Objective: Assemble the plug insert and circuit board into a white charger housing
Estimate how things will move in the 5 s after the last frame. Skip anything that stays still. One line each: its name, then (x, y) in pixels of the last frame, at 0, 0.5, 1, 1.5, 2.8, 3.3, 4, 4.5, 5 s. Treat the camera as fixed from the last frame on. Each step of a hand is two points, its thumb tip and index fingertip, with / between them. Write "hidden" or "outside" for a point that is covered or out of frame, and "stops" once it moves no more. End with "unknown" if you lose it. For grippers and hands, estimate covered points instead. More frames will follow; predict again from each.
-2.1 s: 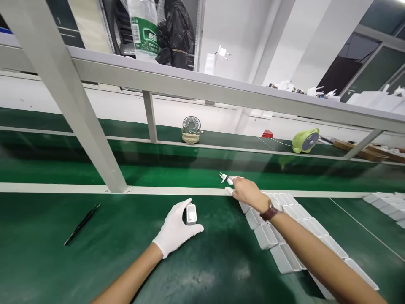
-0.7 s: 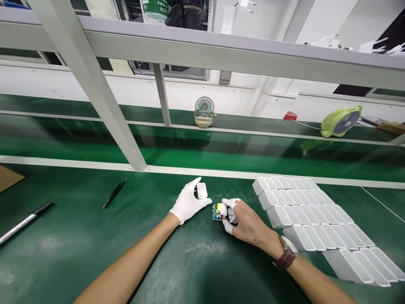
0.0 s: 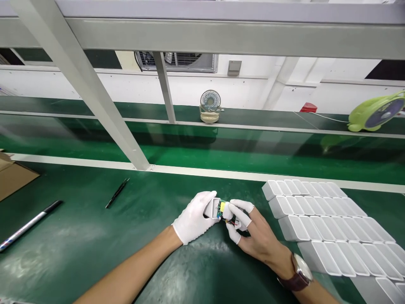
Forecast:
white charger housing: (212, 208) (213, 212) (214, 212) (214, 213) (213, 214) (214, 217) (217, 213) (218, 213) (217, 217)
circuit board with white plug insert: (225, 212) (225, 213) (226, 213) (226, 214) (224, 214) (229, 222) (216, 207) (217, 214) (217, 214)
left hand: (217, 216)/(215, 193) (219, 219)/(220, 197) (220, 220)/(220, 200) (219, 219)/(221, 200) (218, 220)/(220, 200) (218, 220)/(222, 203) (218, 212)/(218, 206) (216, 211)/(218, 200) (218, 219)/(222, 199)
right hand: (235, 224)/(231, 206) (234, 224)/(231, 205) (234, 225)/(231, 204) (234, 225)/(231, 205) (233, 227)/(230, 207) (231, 228)/(229, 208) (231, 226)/(226, 209) (229, 228)/(223, 222) (227, 228)/(218, 216)

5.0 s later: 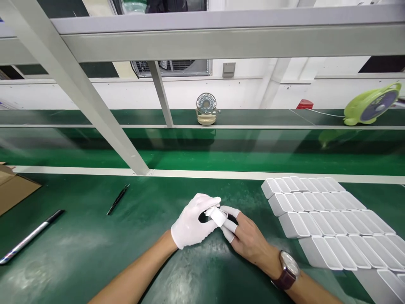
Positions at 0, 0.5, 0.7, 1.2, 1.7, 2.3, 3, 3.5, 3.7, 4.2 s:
white charger housing: (216, 218) (214, 220) (213, 213) (213, 215) (214, 214) (216, 215) (218, 212) (217, 214) (223, 206) (223, 209)
circuit board with white plug insert: (216, 215) (210, 207) (211, 197) (209, 207) (209, 206) (213, 206) (211, 204) (213, 203) (223, 193) (218, 198)
left hand: (217, 220)/(220, 200) (204, 201)/(208, 194) (197, 196)/(203, 189) (209, 201)/(209, 198) (208, 199)/(208, 198) (208, 201)/(208, 187) (210, 199)/(210, 193) (209, 199)/(209, 193) (222, 223)/(216, 192) (220, 220)/(219, 194)
right hand: (228, 228)/(218, 217) (224, 226)/(216, 217) (225, 220)/(217, 210) (221, 222)/(213, 211) (222, 220)/(215, 206) (223, 222)/(214, 210) (223, 220)/(222, 206) (223, 218)/(218, 204) (231, 201)/(224, 199) (228, 204)/(220, 204)

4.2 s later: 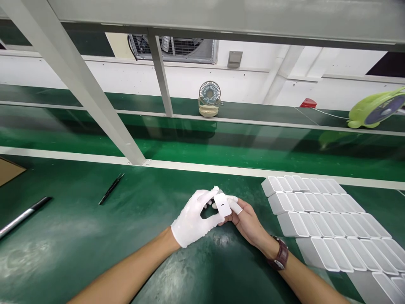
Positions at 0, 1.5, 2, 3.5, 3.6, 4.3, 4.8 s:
white charger housing: (223, 205) (217, 224) (220, 224) (227, 225) (227, 206) (198, 148) (274, 144)
circuit board with white plug insert: (218, 193) (216, 209) (213, 217) (216, 219) (215, 202) (193, 140) (273, 137)
left hand: (218, 217)/(220, 189) (202, 194)/(207, 187) (225, 225)/(220, 196) (215, 210)/(210, 201) (212, 198)/(207, 193) (192, 155)/(187, 150) (324, 270)/(321, 251)
right hand: (229, 200)/(219, 200) (224, 215)/(221, 201) (228, 204)/(218, 204) (201, 275)/(190, 267) (200, 271)/(193, 263) (202, 270)/(202, 262) (204, 248)/(205, 256)

